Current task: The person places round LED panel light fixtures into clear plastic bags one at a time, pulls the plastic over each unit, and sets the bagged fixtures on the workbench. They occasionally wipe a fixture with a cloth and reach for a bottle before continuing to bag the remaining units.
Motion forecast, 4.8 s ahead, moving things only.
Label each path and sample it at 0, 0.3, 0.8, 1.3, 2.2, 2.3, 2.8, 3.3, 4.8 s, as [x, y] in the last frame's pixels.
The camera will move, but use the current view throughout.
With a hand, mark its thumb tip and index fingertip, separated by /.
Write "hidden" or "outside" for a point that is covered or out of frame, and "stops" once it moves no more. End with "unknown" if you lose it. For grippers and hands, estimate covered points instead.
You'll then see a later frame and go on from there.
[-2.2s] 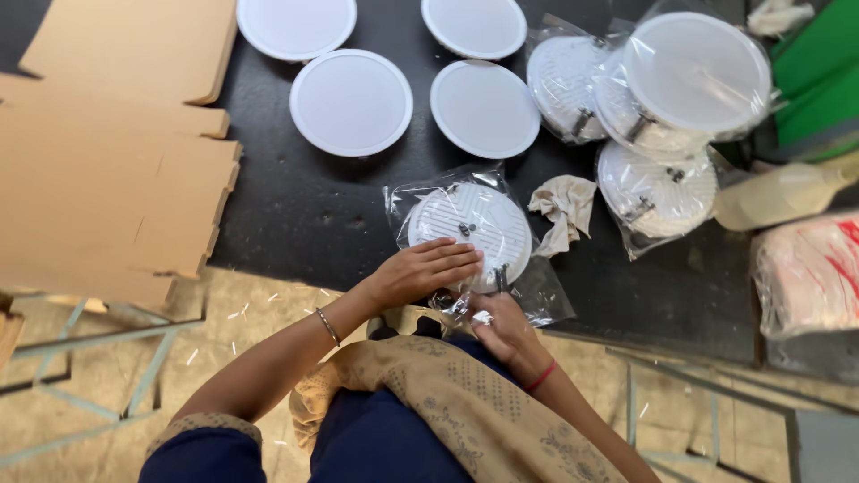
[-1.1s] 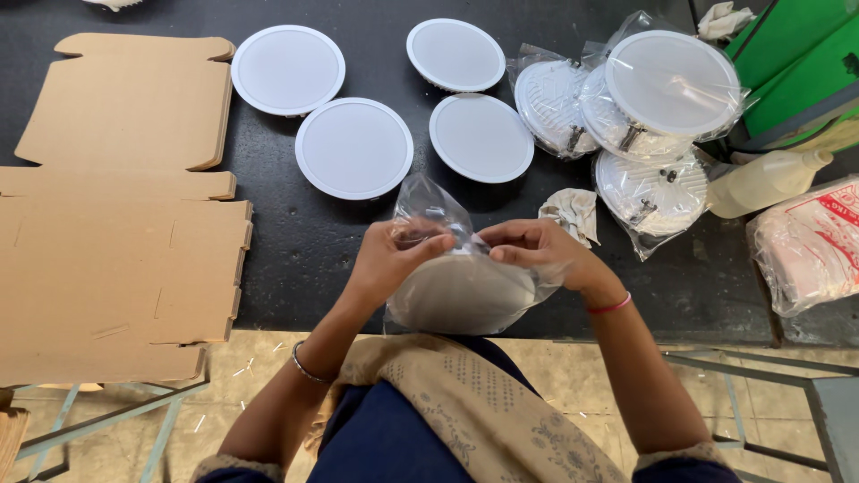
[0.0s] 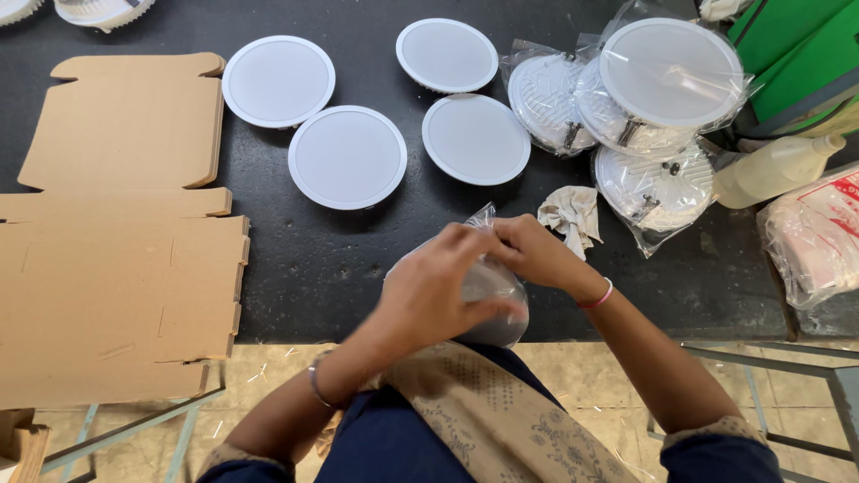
round white LED light in clear bag: [463, 298] [462, 303] [463, 308] [468, 290] [662, 66] [661, 64] [638, 65] stops
red and white packet of plastic bags: [816, 235] [816, 235] [816, 235] [816, 235] [816, 235] [816, 235] [816, 235] [835, 230] outside
left hand: [505, 309]/[489, 258] [469, 257]/[464, 222] [448, 271]/[472, 262] [446, 264]/[455, 228] [386, 266]/[377, 229] [391, 266]/[385, 231] [450, 274]/[449, 248] [526, 302]/[532, 279] [770, 306]/[793, 292]
right hand: [482, 246]/[475, 243] [480, 248]/[485, 255] [484, 254]/[481, 261] [489, 278]/[504, 257] [666, 134]/[669, 112] [658, 140]/[671, 116] [741, 274]/[771, 252] [759, 266]/[769, 252] [815, 299]/[819, 292]

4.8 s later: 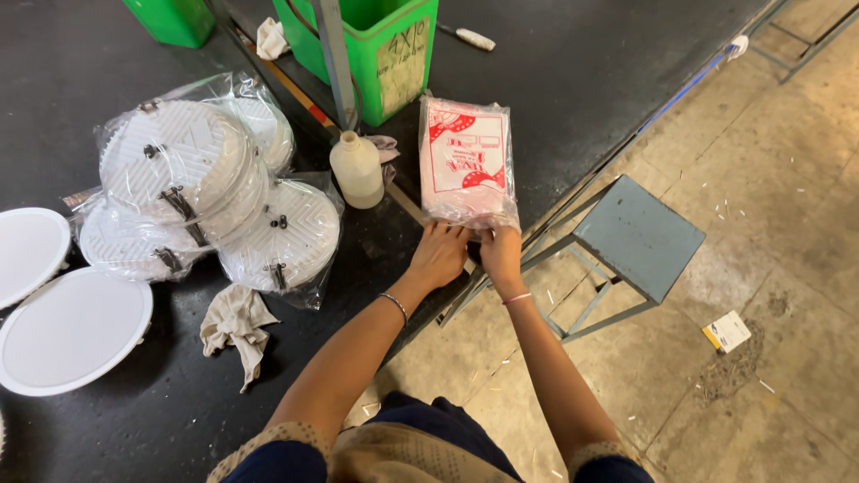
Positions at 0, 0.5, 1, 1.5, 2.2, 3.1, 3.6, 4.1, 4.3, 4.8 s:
red and white packet of plastic bags: [467, 161] [467, 169] [464, 178] [464, 178] [464, 178] [465, 171] [459, 184] [448, 181] [447, 186] [460, 185]
clear plastic bag: hidden [473, 243] [531, 322] [491, 328] [439, 339] [414, 311] [420, 347] [409, 334] [412, 340] [369, 323]
left hand: [463, 252]/[469, 230] [473, 245]/[473, 224] [453, 254]/[459, 235] [475, 326]/[482, 314] [391, 321]/[368, 327] [440, 240]/[454, 225] [450, 267]/[471, 244] [431, 258]/[452, 231] [423, 255]/[446, 237] [348, 259]/[347, 235]
right hand: [480, 228]/[479, 220] [489, 270]/[495, 270] [643, 256]/[631, 261] [508, 240]/[507, 244] [497, 280]/[486, 273] [468, 304]/[469, 270] [452, 209]/[451, 198] [439, 205]/[444, 191] [431, 222]/[434, 204] [427, 285]/[426, 265]

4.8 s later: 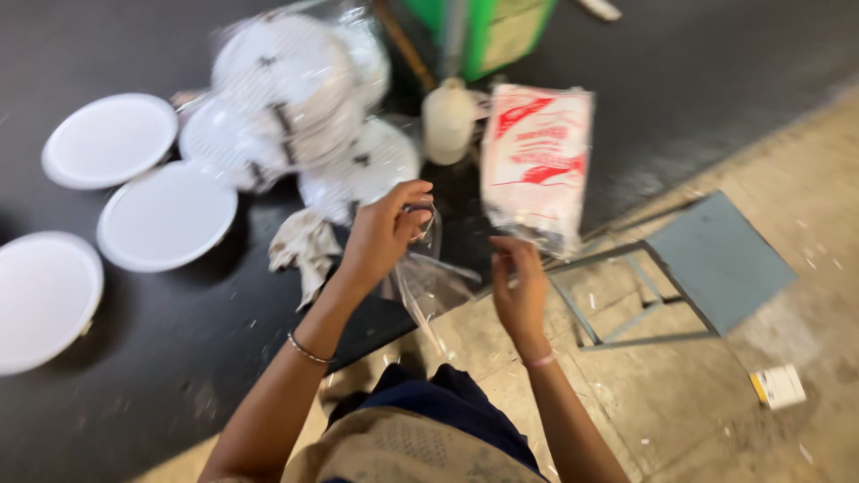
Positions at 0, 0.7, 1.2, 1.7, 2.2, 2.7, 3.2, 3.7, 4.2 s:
clear plastic bag: [429, 279] [223, 382] [152, 464] [167, 435] [136, 463] [154, 433] [156, 429] [125, 377] [89, 428]
left hand: [424, 212]/[428, 188] [87, 441]/[54, 439] [71, 452]/[56, 448] [53, 434]/[82, 442] outside/[21, 469] [41, 379]/[60, 364] [242, 368]/[248, 371] [247, 429]/[259, 446] [203, 481]/[64, 471]
right hand: [491, 257]/[495, 237] [277, 292]/[275, 284] [154, 409]/[149, 396] [183, 354]/[188, 359] [153, 338]/[153, 361] [203, 397]/[161, 383] [120, 412]/[67, 405] [115, 386]/[84, 346] [94, 454]/[48, 372]

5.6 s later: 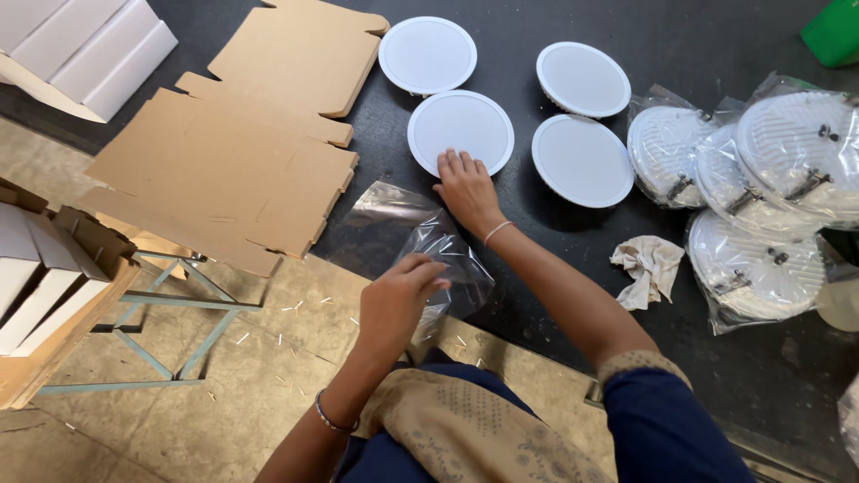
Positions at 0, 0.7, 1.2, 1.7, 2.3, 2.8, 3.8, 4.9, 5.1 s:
round white LED panel light: [460, 134] [589, 248] [534, 326] [545, 313] [533, 322] [559, 301] [520, 250] [516, 256] [485, 280]
clear plastic bag: [405, 255] [413, 238] [450, 246] [443, 277] [460, 286] [540, 235] [522, 255] [551, 252] [502, 259]
left hand: [444, 282]/[442, 270] [475, 246]/[477, 240] [518, 277]/[519, 271] [525, 276]/[525, 272] [561, 284]/[561, 277] [543, 294]/[558, 274] [547, 335]/[573, 316] [486, 256]/[497, 222] [472, 258]/[480, 233]
right hand: [440, 188]/[445, 157] [674, 241]/[658, 230] [601, 323]/[587, 319] [613, 320]/[598, 310] [601, 326]/[585, 313] [625, 327]/[614, 315] [556, 291]/[551, 271] [712, 273]/[778, 255] [627, 242]/[618, 234]

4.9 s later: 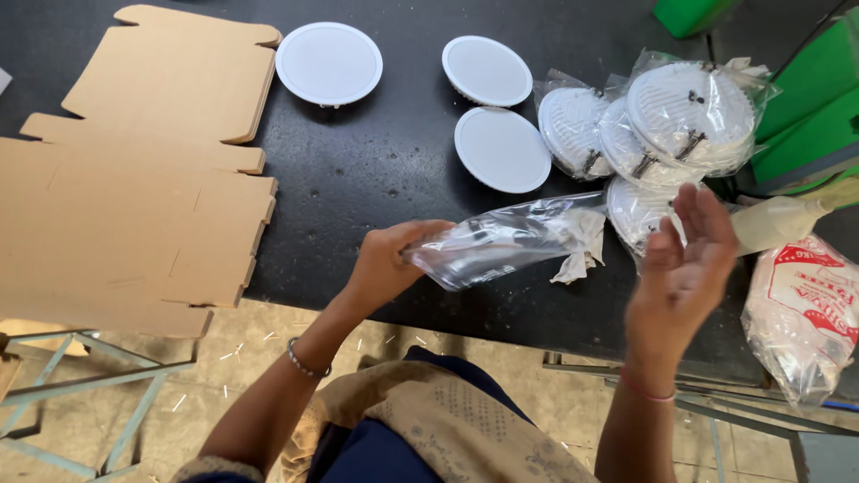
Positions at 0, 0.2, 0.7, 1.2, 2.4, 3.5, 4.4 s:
round white LED panel light: [472, 252] [448, 283] [440, 284] [435, 288] [473, 270] [467, 277] [468, 281]
clear plastic bag: [503, 241] [459, 258] [445, 265] [437, 267] [470, 264] [466, 273] [467, 279]
left hand: [442, 258]/[446, 223] [429, 263]/[431, 236] [424, 244]/[426, 237] [424, 246]/[421, 238] [532, 211]/[499, 184] [465, 229]/[475, 217] [431, 231]/[430, 214]
right hand: [650, 235]/[698, 209] [566, 218]/[556, 212] [469, 235]/[455, 229] [446, 241]/[444, 235] [482, 218]/[476, 216] [471, 218]/[469, 224] [511, 251]/[508, 238]

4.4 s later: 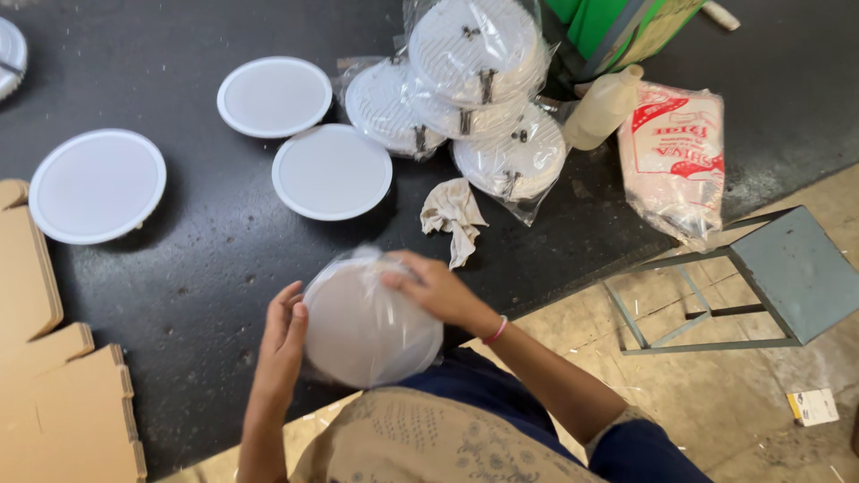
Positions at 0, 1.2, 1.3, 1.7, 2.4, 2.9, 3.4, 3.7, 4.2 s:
round white LED panel light: [372, 322] [405, 214] [333, 122] outside [364, 19] stops
round white LED panel light: [331, 172] [307, 220] [298, 246] stops
clear plastic bag: [372, 319] [400, 226] [325, 128] [339, 1] [360, 19] stops
clear plastic bag: hidden hidden hidden hidden hidden hidden [691, 225] [731, 262] [602, 297]
left hand: [303, 304]/[299, 282] [290, 258]/[287, 265] [275, 301]/[271, 301] [233, 404]/[236, 393] [211, 309]/[215, 305] [396, 283]/[402, 275] [543, 281]/[541, 271] [663, 296]/[682, 240] [546, 277]/[546, 260]
right hand: [386, 282]/[382, 264] [465, 192]/[448, 187] [399, 125]/[388, 117] outside [355, 176]/[351, 160] [652, 249]/[654, 228] [695, 246]/[710, 222] [667, 296]/[691, 291] [645, 269]/[645, 241]

